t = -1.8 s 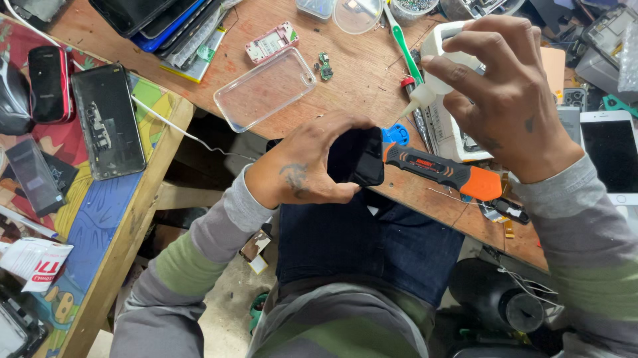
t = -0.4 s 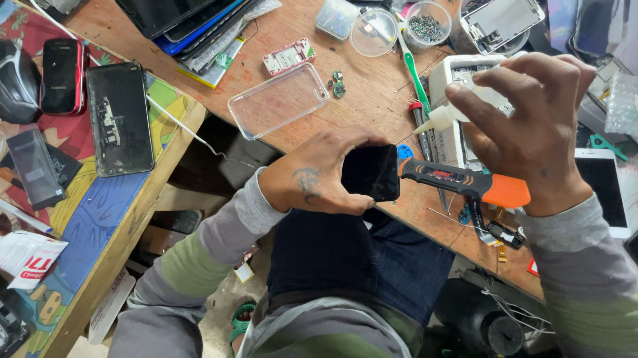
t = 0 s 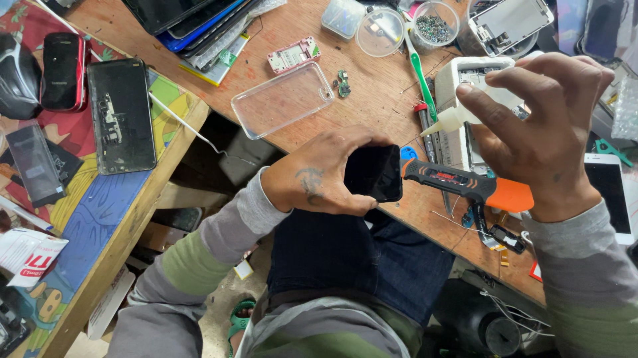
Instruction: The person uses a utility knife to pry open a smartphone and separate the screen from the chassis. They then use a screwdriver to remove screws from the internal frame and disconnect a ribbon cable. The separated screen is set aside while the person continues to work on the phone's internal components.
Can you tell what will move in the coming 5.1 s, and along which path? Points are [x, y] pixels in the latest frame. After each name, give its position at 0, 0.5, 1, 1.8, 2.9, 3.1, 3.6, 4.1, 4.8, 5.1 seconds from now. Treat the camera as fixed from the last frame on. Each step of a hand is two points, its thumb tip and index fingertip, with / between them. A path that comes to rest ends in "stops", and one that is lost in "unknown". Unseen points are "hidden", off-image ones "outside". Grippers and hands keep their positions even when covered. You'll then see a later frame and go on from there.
black smartphone: [374, 174] [372, 175] [373, 179] [412, 167] [400, 161] [398, 161] [401, 163] [397, 161] stops
squeeze bottle with yellow nozzle: [478, 107] [469, 82] [395, 67] stops
orange and black utility knife: [464, 183] [464, 183] [464, 183] [510, 187] [500, 178] [497, 178] [501, 173] [493, 175] stops
left hand: [369, 202]/[385, 140] [368, 207]/[385, 141] [377, 210]/[389, 146] [419, 196]/[442, 131] [409, 192]/[433, 128] [406, 191]/[432, 129] [410, 191]/[432, 130] [406, 191]/[429, 128] stops
right hand: [477, 109]/[457, 92] [459, 97]/[483, 60] [373, 88]/[408, 68] [481, 202]/[492, 160] [479, 195]/[483, 152] [475, 194]/[480, 154] [476, 191]/[482, 153] [470, 188]/[478, 150] stops

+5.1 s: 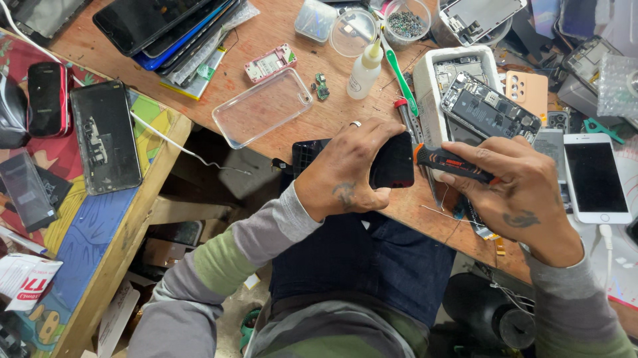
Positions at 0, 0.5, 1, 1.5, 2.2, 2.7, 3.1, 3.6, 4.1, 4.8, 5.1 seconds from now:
black smartphone: [372, 162] [374, 165] [369, 168] [367, 169] [368, 170] [369, 169] [368, 168] [379, 142] [385, 114] [369, 110] [364, 112]
orange and black utility knife: [460, 165] [466, 161] [462, 179] [461, 179] [460, 181] [469, 172] [469, 175] [495, 206] [446, 208] [416, 200] [413, 201]
left hand: [382, 189]/[400, 125] [387, 193]/[402, 130] [389, 201]/[404, 138] [389, 204]/[405, 139] [386, 204]/[404, 139] [396, 209]/[407, 137] [398, 207]/[409, 138] [412, 168]/[395, 95] [429, 117]/[399, 53] [410, 110]/[368, 62] [404, 111]/[359, 62]
right hand: [444, 180]/[448, 145] [447, 181]/[452, 141] [442, 190]/[453, 158] [442, 193]/[450, 161] [441, 195]/[449, 162] [451, 188]/[459, 151] [451, 189]/[460, 156] [473, 215]/[499, 177] [438, 208]/[449, 179] [411, 196]/[413, 171] [409, 201]/[410, 174]

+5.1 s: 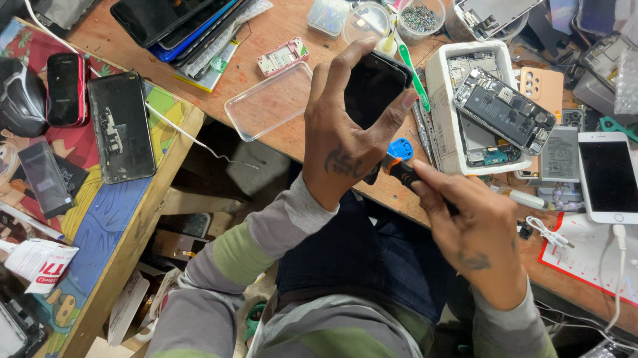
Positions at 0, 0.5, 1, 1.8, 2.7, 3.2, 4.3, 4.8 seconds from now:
black smartphone: [375, 97] [375, 97] [378, 96] [381, 93] [407, 112] [404, 152] [368, 161] [362, 164]
orange and black utility knife: [423, 189] [416, 192] [411, 197] [408, 198] [433, 228] [513, 200] [490, 199] [478, 195]
left hand: [415, 96]/[371, 47] [414, 95]/[370, 46] [416, 94]/[370, 44] [418, 94]/[372, 39] [438, 137]/[392, 54] [437, 196]/[443, 101] [394, 204]/[429, 136] [391, 209]/[424, 143]
right hand: [418, 189]/[419, 162] [416, 192]/[415, 168] [411, 203]/[413, 174] [407, 208]/[411, 179] [425, 230]/[432, 200] [517, 200]/[529, 178] [487, 218]/[479, 196] [475, 213]/[467, 176]

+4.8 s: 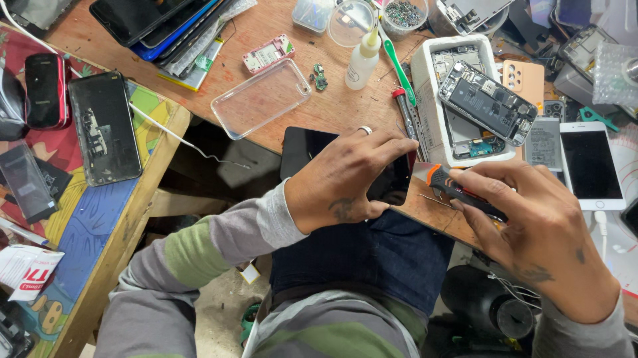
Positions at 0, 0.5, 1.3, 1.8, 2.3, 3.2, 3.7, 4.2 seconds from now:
black smartphone: [354, 164] [353, 167] [358, 170] [358, 171] [359, 168] [354, 168] [351, 167] [329, 165]
orange and black utility knife: [469, 193] [464, 189] [464, 189] [466, 188] [465, 185] [456, 180] [446, 173] [454, 187]
left hand: [383, 208]/[415, 142] [380, 208]/[411, 144] [382, 209]/[409, 144] [385, 207]/[411, 144] [388, 202]/[411, 139] [383, 199]/[405, 140] [382, 197]/[399, 140] [364, 198]/[379, 137]
right hand: [466, 210]/[457, 174] [444, 200]/[447, 162] [441, 202]/[446, 165] [439, 196]/[450, 159] [437, 193]/[448, 157] [432, 188]/[440, 155] [428, 185]/[435, 150] [377, 98]/[394, 31]

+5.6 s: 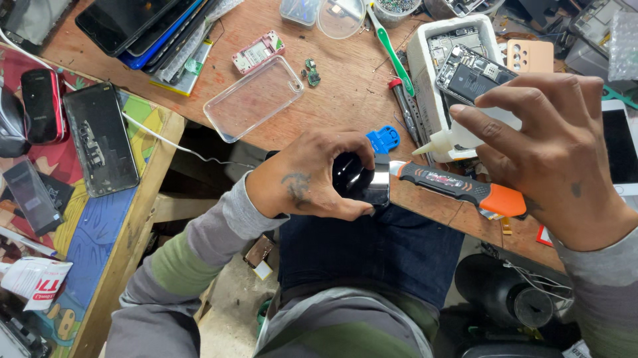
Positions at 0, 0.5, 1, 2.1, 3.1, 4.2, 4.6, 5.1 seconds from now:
black smartphone: [357, 177] [358, 177] [359, 178] [359, 180] [347, 187] [353, 173] [355, 172] [361, 164]
squeeze bottle with yellow nozzle: [474, 129] [475, 130] [479, 133] [476, 140] [391, 54] [366, 58] stops
left hand: [365, 210]/[364, 170] [366, 210]/[365, 168] [365, 211]/[366, 169] [364, 213]/[367, 171] [362, 225]/[367, 181] [383, 210]/[390, 167] [386, 203]/[388, 159] [387, 192]/[396, 139]
right hand: [485, 146]/[460, 113] [481, 145]/[462, 113] [480, 147]/[461, 116] [466, 156]/[454, 128] [370, 79]/[402, 41] [433, 199]/[439, 170] [437, 195]/[440, 157] [438, 188]/[436, 150]

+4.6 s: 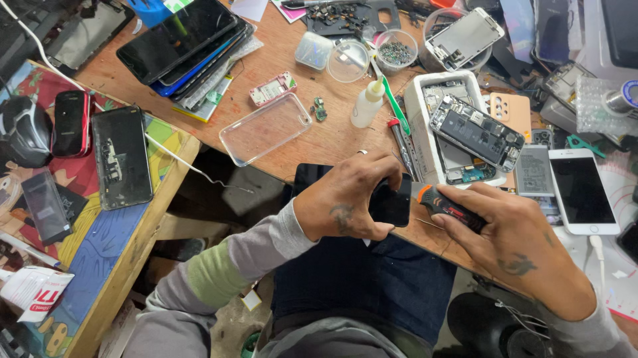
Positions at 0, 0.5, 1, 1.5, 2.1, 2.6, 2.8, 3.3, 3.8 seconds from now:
black smartphone: [361, 197] [366, 190] [369, 192] [369, 189] [373, 192] [378, 185] [377, 151] [374, 140] [376, 148]
orange and black utility knife: [460, 214] [457, 205] [459, 205] [462, 201] [463, 198] [480, 187] [452, 193] [400, 172] [407, 183]
left hand: [388, 226]/[390, 186] [390, 217]/[398, 169] [393, 219]/[404, 170] [393, 219]/[404, 168] [393, 223]/[409, 168] [394, 219]/[417, 153] [390, 187]/[390, 107] [372, 181]/[356, 95] [368, 191]/[358, 104]
right hand: [436, 220]/[438, 186] [436, 215]/[433, 180] [437, 213]/[436, 185] [437, 214]/[440, 179] [440, 212]/[439, 182] [456, 197]/[463, 166] [439, 200]/[449, 164] [392, 179]/[400, 144] [356, 199]/[392, 108]

